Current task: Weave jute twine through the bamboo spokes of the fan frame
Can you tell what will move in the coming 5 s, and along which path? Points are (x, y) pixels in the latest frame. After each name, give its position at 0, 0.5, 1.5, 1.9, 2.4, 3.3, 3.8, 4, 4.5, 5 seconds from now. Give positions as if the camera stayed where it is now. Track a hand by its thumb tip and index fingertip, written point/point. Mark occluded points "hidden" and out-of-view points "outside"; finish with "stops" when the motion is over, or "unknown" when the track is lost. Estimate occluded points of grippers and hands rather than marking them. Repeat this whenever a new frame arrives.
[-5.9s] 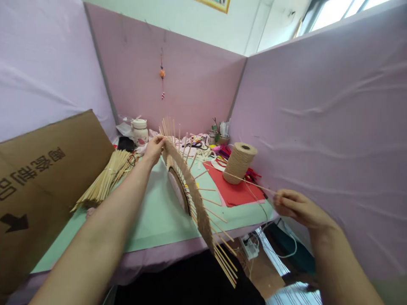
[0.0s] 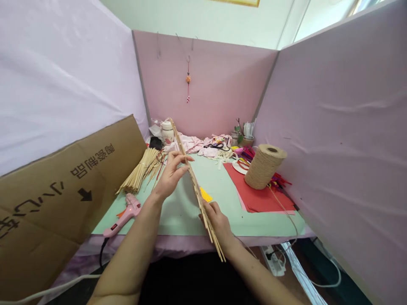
woven bamboo fan frame: (193, 180) (197, 179) (209, 173) (211, 171) (212, 172) (213, 173) (208, 170) stops
jute twine strand: (248, 249) (248, 249) (239, 244) (275, 210) (272, 203) (239, 195) hidden hidden hidden (240, 202)
left hand: (188, 165)/(193, 161) (193, 157)/(190, 158) (219, 161)/(214, 153) (220, 162)/(204, 140) (220, 163)/(204, 140) (219, 165)/(204, 145) (222, 181)/(225, 171) (227, 180)/(225, 170) stops
right hand: (203, 216)/(200, 198) (207, 220)/(212, 201) (243, 258)/(239, 262) (284, 219)/(281, 223) (283, 203)/(280, 207) (231, 190)/(227, 183) (228, 191)/(223, 185) (229, 189)/(225, 183) (230, 191)/(226, 185) (239, 202)/(235, 201)

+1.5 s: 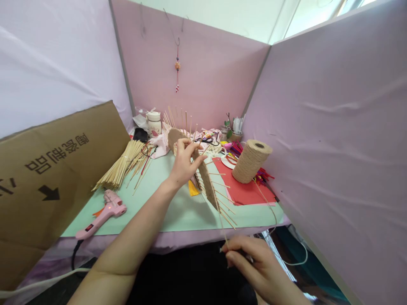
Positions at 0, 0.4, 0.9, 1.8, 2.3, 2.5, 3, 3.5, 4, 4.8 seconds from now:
jute twine strand: (225, 239) (260, 205) (258, 198) (226, 190) hidden hidden hidden (227, 197) (238, 198) (223, 198)
left hand: (207, 156)/(202, 147) (208, 157)/(192, 133) (208, 158)/(192, 133) (207, 160)/(192, 139) (210, 177)/(213, 166) (215, 175)/(213, 165) stops
right hand: (228, 252)/(224, 257) (268, 212)/(264, 216) (268, 197)/(265, 202) (219, 186)/(215, 178) (215, 186)/(211, 180) (217, 184)/(213, 178) (218, 186)/(214, 181) (226, 197)/(222, 195) (243, 201)/(240, 202) (216, 198)/(218, 205)

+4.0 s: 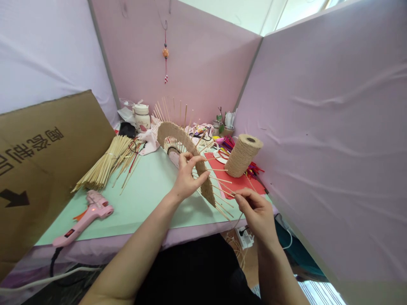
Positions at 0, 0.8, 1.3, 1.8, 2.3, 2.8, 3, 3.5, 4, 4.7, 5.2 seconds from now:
woven bamboo fan frame: (189, 158) (189, 159) (187, 159) (186, 157) (185, 154) (185, 153) (185, 153) (184, 152) (184, 152) (183, 147) (178, 139)
jute twine strand: (231, 193) (216, 194) (212, 190) (209, 184) (211, 187) (221, 199) (219, 204) (216, 193) (211, 191) (207, 186) (198, 177)
left hand: (207, 172)/(205, 160) (207, 174)/(206, 160) (202, 183)/(208, 177) (206, 179)/(206, 168) (207, 176)/(205, 164) (207, 174)/(206, 164) (207, 174)/(206, 164) (207, 176)/(207, 164) (206, 178)/(206, 164) (202, 173)/(201, 155) (198, 165)/(194, 149)
right hand: (236, 195)/(233, 197) (209, 193)/(211, 200) (207, 191)/(209, 196) (204, 184)/(206, 190) (209, 185)/(210, 189) (226, 204)/(221, 200) (223, 210)/(219, 206) (212, 192)/(214, 199) (208, 198)/(206, 193) (205, 186)/(200, 178) (196, 178)/(191, 166)

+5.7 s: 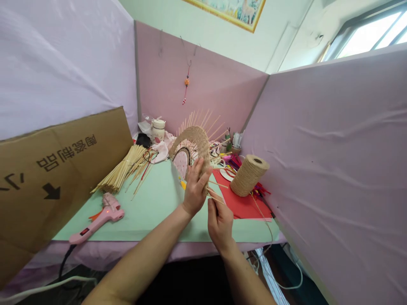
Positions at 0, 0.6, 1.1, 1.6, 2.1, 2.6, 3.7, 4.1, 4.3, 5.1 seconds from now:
woven bamboo fan frame: (191, 155) (193, 158) (190, 156) (160, 140) (173, 146) (183, 154) (202, 138) (214, 137) (219, 147) (227, 179)
jute twine strand: (210, 198) (224, 205) (202, 204) (185, 186) (185, 165) (184, 169) (192, 222) (195, 224) (196, 227) (233, 220)
left hand: (208, 180)/(211, 168) (208, 181)/(214, 169) (204, 177)/(209, 164) (164, 168)/(153, 150) (168, 169)/(157, 151) (174, 190)/(173, 182) (197, 157)/(198, 146) (203, 166)/(208, 147) (203, 171)/(213, 151) (227, 207)/(248, 204)
right hand: (210, 201)/(205, 189) (229, 214)/(224, 208) (204, 209)/(200, 213) (182, 187)/(180, 190) (186, 164)/(186, 169) (183, 166)/(182, 172) (193, 170)/(199, 156) (201, 165)/(197, 163) (205, 169)/(201, 169) (238, 226)/(234, 230)

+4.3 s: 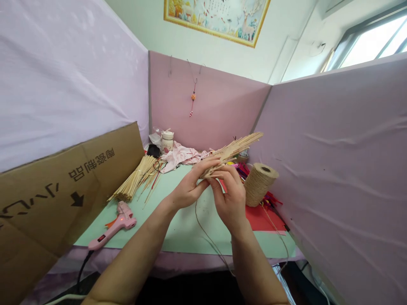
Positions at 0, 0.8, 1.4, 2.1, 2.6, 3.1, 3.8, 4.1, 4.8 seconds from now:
woven bamboo fan frame: (226, 157) (235, 187) (234, 188) (232, 189) (230, 192) (231, 191) stops
pink hot glue gun: (117, 225) (117, 225) (117, 225) (117, 225) (121, 221) (151, 228) (208, 243) (208, 240) (211, 240)
jute twine strand: (206, 234) (242, 230) (243, 236) (244, 240) (246, 242) (248, 241) (249, 239) stops
left hand: (211, 179)/(220, 161) (236, 216)/(258, 213) (235, 217)/(256, 215) (231, 224)/(246, 215) (127, 225)/(117, 217) unknown
right hand: (213, 178)/(209, 178) (248, 236)/(245, 240) (244, 240)/(243, 249) (249, 240)/(245, 256) (251, 241)/(246, 256) (253, 240)/(248, 256) stops

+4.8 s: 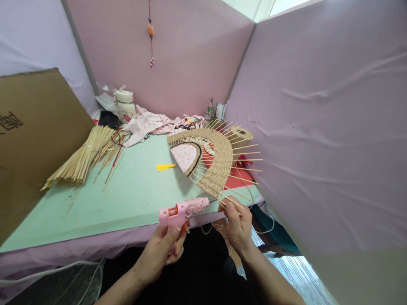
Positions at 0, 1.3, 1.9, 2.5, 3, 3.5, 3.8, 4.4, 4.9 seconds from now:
pink hot glue gun: (182, 213) (161, 218) (61, 213) (65, 216) stops
jute twine strand: (221, 202) (221, 204) (222, 207) (223, 205) (214, 205) (211, 203) (210, 204) (209, 207) (211, 204)
left hand: (178, 222)/(188, 232) (167, 227)/(164, 216) (60, 223)/(47, 219) (208, 195)/(218, 181) (205, 192)/(217, 180) (208, 194)/(222, 185) (213, 195)/(224, 193) (209, 191)/(228, 189) (203, 189)/(225, 185)
right hand: (227, 202)/(220, 215) (228, 203)/(220, 216) (227, 203)/(221, 217) (228, 203)/(223, 215) (218, 208)/(211, 215) (212, 203)/(207, 214) (211, 205)/(209, 217) (209, 209)/(207, 221) (213, 205)/(208, 215)

